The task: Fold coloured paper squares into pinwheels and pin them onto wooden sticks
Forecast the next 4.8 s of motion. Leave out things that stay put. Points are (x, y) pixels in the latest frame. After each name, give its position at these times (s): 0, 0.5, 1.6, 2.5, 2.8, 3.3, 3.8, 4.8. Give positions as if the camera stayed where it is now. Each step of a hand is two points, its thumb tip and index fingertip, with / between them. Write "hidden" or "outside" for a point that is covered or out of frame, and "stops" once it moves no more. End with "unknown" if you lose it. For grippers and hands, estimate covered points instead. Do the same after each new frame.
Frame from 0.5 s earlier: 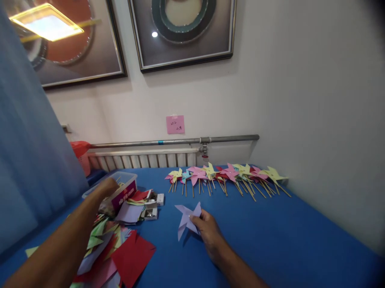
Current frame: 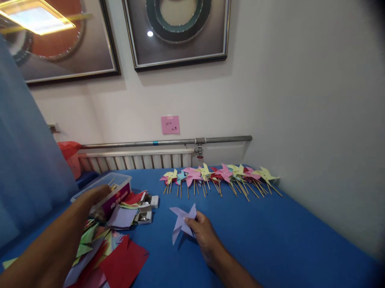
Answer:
lavender paper pinwheel: (183, 221) (183, 220) (191, 214) stops
right hand: (184, 217)/(182, 213) (184, 217)/(183, 213) (190, 210)/(191, 208) stops

